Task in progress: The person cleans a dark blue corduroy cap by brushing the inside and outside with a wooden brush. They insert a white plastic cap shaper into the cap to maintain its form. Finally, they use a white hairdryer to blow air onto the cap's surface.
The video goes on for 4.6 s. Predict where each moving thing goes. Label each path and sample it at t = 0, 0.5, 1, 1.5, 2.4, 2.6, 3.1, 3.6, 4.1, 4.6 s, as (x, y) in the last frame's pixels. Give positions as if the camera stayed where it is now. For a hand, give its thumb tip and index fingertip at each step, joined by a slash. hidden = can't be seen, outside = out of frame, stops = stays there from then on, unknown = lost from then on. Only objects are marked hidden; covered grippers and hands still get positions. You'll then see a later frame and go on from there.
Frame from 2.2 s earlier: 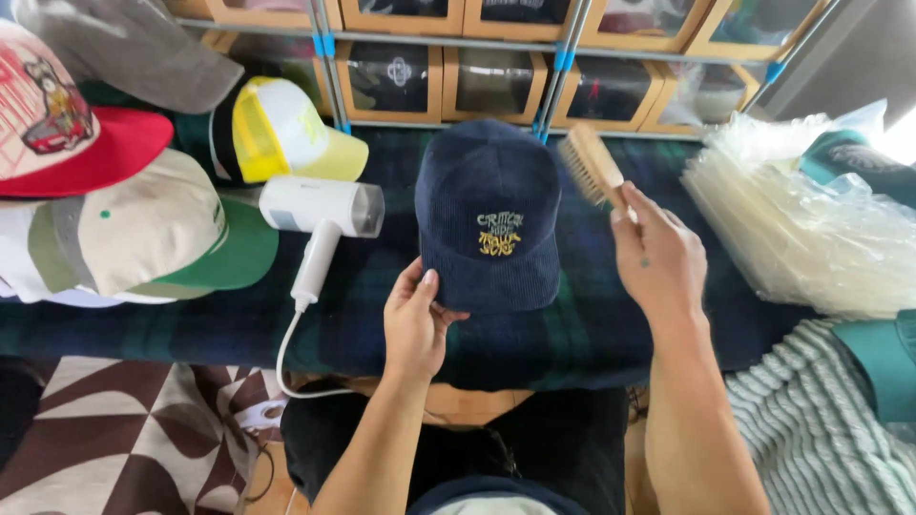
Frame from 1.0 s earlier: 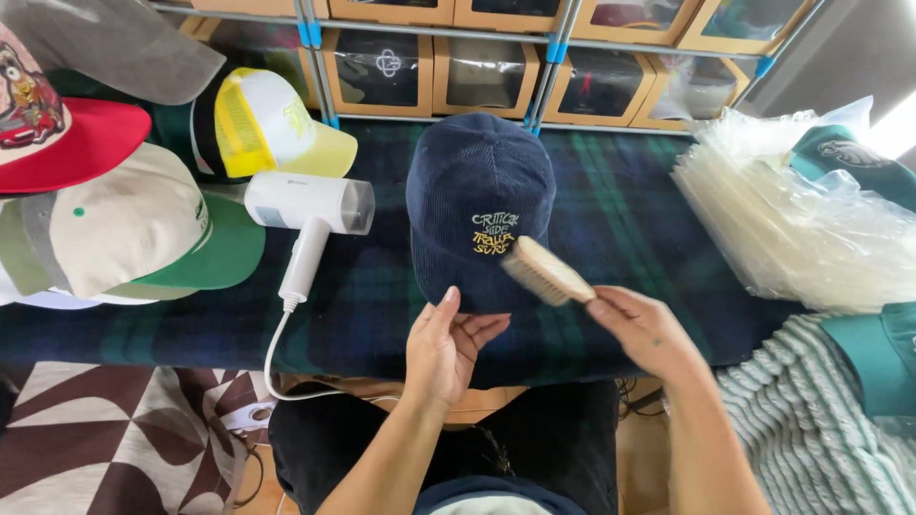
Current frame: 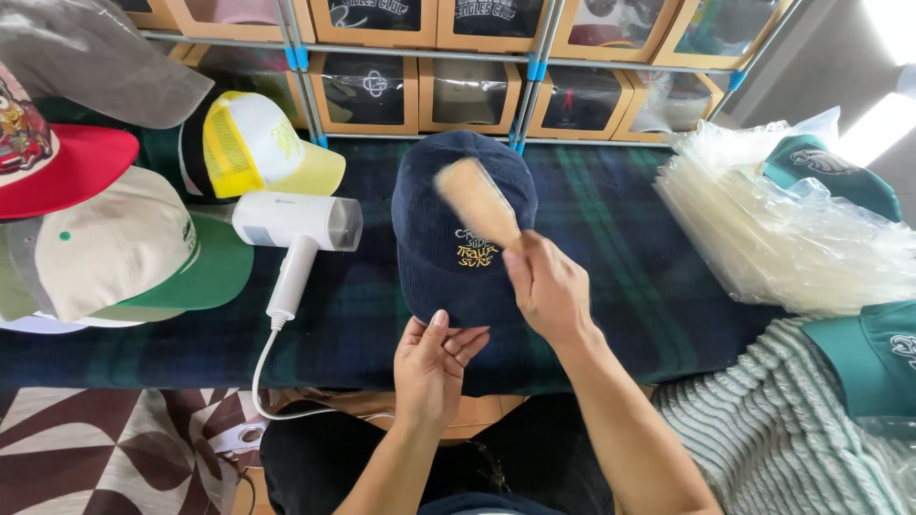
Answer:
wooden brush: (490, 217) (551, 242) (546, 217) (442, 243) (374, 246) (462, 160) (361, 146) (599, 190) (591, 247) (608, 272)
dark blue corduroy cap: (461, 232) (462, 227) (469, 226) (479, 217) (466, 230) (467, 237) (463, 224) stops
left hand: (442, 314)/(442, 330) (441, 314)/(436, 329) (445, 312)/(437, 321) (478, 274)/(471, 254) (376, 260)/(357, 232) (453, 186)/(443, 136) (356, 159)/(372, 189) (367, 225)/(366, 201) (361, 208)/(365, 193) (404, 150)/(413, 152)
right hand: (514, 255)/(519, 240) (559, 260)/(536, 262) (555, 220)/(545, 248) (469, 309)/(467, 270) (534, 190)/(529, 175) (527, 180)/(523, 172) (511, 185)/(512, 193) (613, 238)/(615, 208) (593, 260)/(604, 265) (520, 146)/(496, 155)

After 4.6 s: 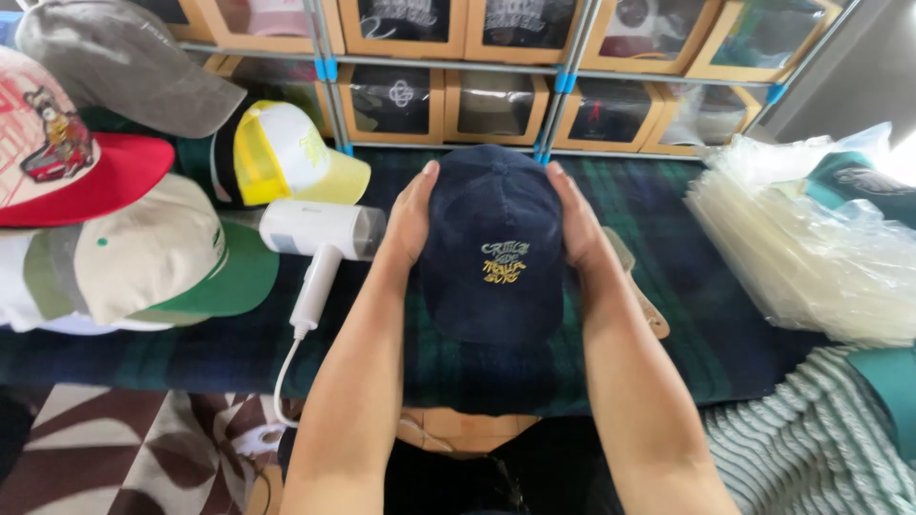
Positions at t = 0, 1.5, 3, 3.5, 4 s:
white handheld dryer: (322, 243) (391, 93) (544, 64) (438, 75) (420, 110)
left hand: (431, 164)/(440, 164) (385, 148)/(370, 135) (501, 86)/(501, 72) (415, 105)/(387, 108) (409, 138)/(371, 141)
right hand: (548, 162)/(523, 169) (558, 163)/(539, 156) (550, 158)/(528, 168) (547, 157)/(526, 160) (545, 177)/(536, 167)

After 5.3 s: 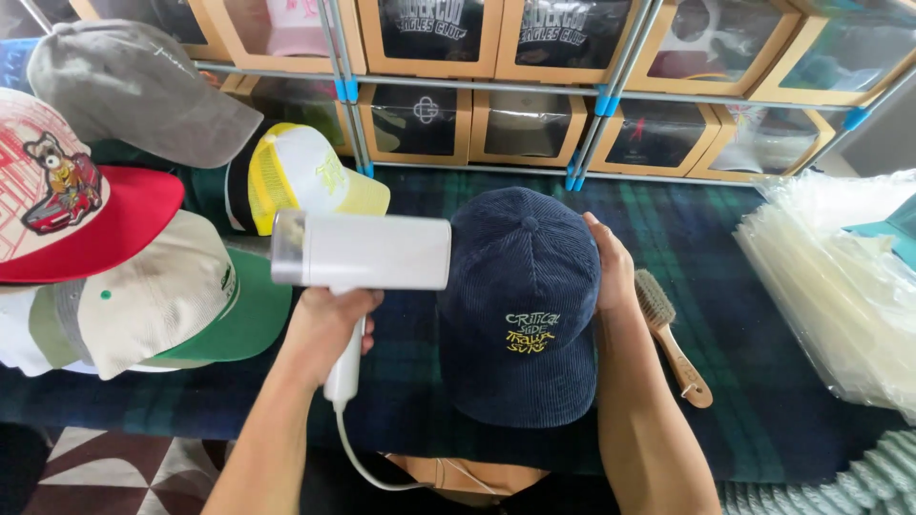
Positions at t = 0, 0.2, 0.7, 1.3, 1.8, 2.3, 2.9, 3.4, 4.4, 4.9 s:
white handheld dryer: (358, 263) (357, 271) (375, 245) (484, 121) (594, 121) (417, 141) (418, 294) (538, 172) (436, 343) (539, 183)
left hand: (381, 297)/(375, 308) (377, 303)/(373, 316) (376, 292)/(363, 244) (454, 155)/(435, 137) (547, 148)/(540, 111) (386, 182)/(371, 185) (419, 353)/(403, 338) (495, 199)/(473, 196) (485, 351)/(421, 368) (476, 241)/(472, 220)
right hand: (587, 238)/(582, 215) (586, 236)/(582, 218) (593, 221)/(581, 218) (595, 211)/(574, 230) (596, 212)/(556, 210) (584, 203)/(562, 239) (538, 197)/(533, 188) (556, 208)/(541, 201) (559, 193)/(539, 187) (560, 206)/(543, 205)

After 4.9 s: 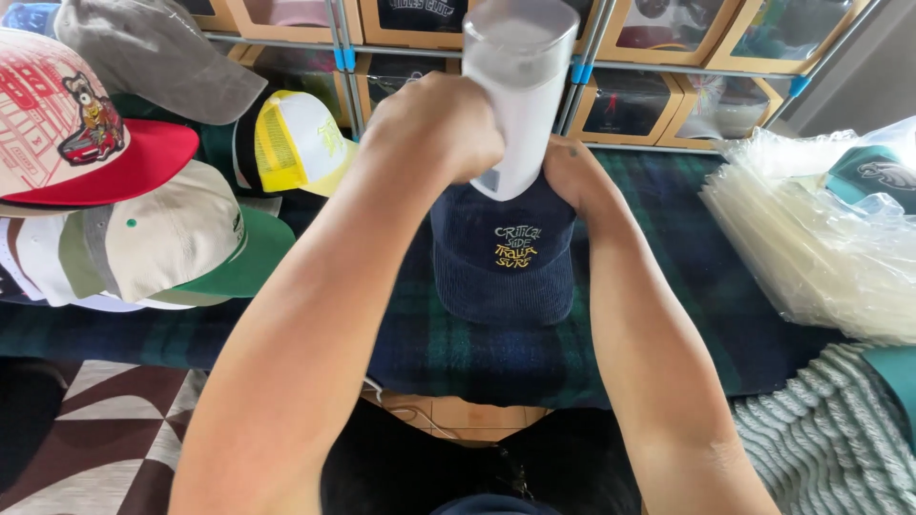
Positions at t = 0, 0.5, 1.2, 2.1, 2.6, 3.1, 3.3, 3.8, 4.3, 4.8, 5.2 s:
white handheld dryer: (515, 100) (414, 279) (365, 165) (441, 99) (383, 138) (337, 232) (454, 236) (640, 176) (595, 114) (645, 214) (646, 258)
dark blue corduroy cap: (504, 233) (510, 227) (505, 228) (506, 233) (505, 234) (505, 209) (505, 209) (502, 235) (504, 235) (500, 232) (506, 237)
left hand: (463, 150)/(460, 141) (425, 287)/(398, 315) (373, 205)/(359, 219) (432, 149)/(406, 137) (377, 159)/(367, 173) (389, 272)/(397, 267) (520, 303)/(509, 260) (464, 162)/(465, 143) (436, 266)/(427, 242) (434, 273)/(434, 249) (474, 183)/(461, 152)
right hand: (538, 152)/(523, 155) (538, 141)/(517, 141) (531, 139)/(516, 137) (529, 138)/(518, 136) (543, 137)/(515, 134) (488, 282)/(479, 253) (482, 346)/(487, 264) (647, 222)/(671, 214) (608, 164)/(634, 130) (631, 269)/(661, 271) (619, 285)/(641, 281)

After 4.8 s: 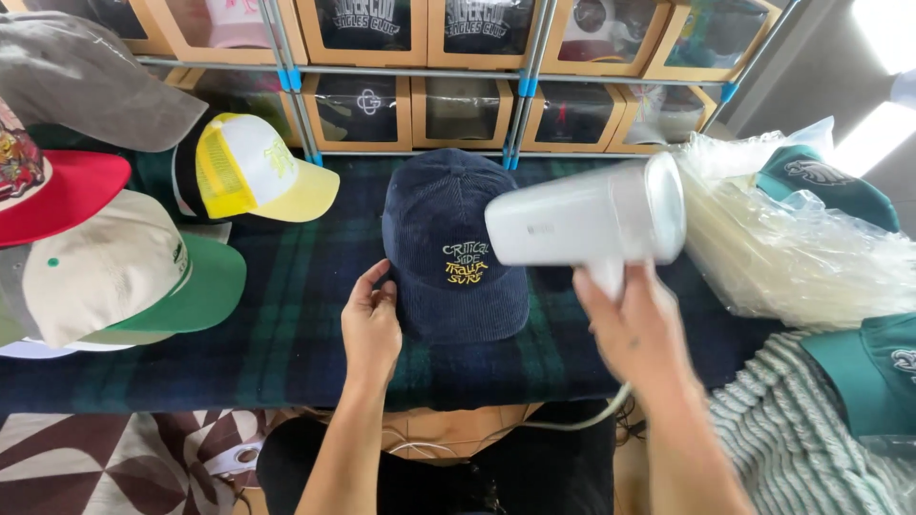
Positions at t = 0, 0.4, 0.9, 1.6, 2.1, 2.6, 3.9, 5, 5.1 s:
white handheld dryer: (587, 222) (594, 264) (599, 273) (580, 149) (500, 78) (565, 164) (509, 85) (593, 208) (595, 239)
left hand: (390, 290)/(390, 266) (422, 199)/(408, 168) (414, 177)/(422, 160) (430, 157)/(429, 154) (402, 159)/(415, 158) (411, 191)/(411, 181) (391, 174)/(423, 184) (401, 213)/(407, 194) (397, 204)/(402, 185)
right hand: (576, 276)/(606, 276) (569, 291)/(591, 287) (596, 294)/(588, 306) (581, 195)/(602, 183) (518, 103)/(547, 97) (582, 172)/(577, 178) (526, 96)/(540, 95) (595, 234)/(591, 237) (596, 263)/(590, 270)

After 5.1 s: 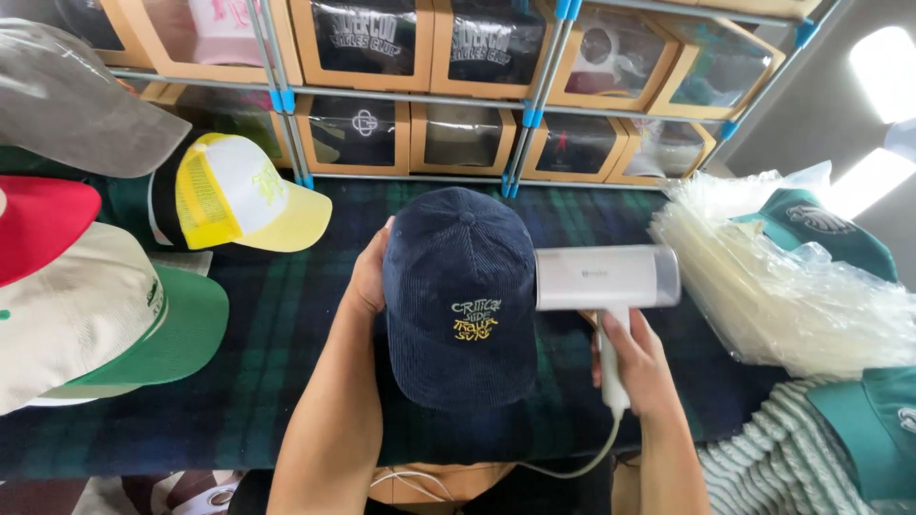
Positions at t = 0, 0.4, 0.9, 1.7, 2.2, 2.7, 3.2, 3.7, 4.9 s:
white handheld dryer: (607, 289) (578, 174) (532, 149) (555, 170) (606, 327) (591, 274) (604, 307) (600, 202) (387, 355)
left hand: (396, 241)/(401, 219) (389, 224)/(408, 222) (390, 220)/(411, 222) (374, 267)/(374, 249) (417, 375)/(375, 343) (420, 377)/(380, 338) (419, 376)/(380, 338) (418, 376)/(384, 340) (401, 413)/(353, 381)
right hand: (608, 316)/(601, 321) (583, 220)/(601, 185) (551, 156)/(562, 177) (573, 231)/(588, 198) (579, 374)/(606, 390) (562, 330)/(610, 341) (589, 357)/(614, 364) (602, 249)/(621, 239) (517, 332)/(505, 331)

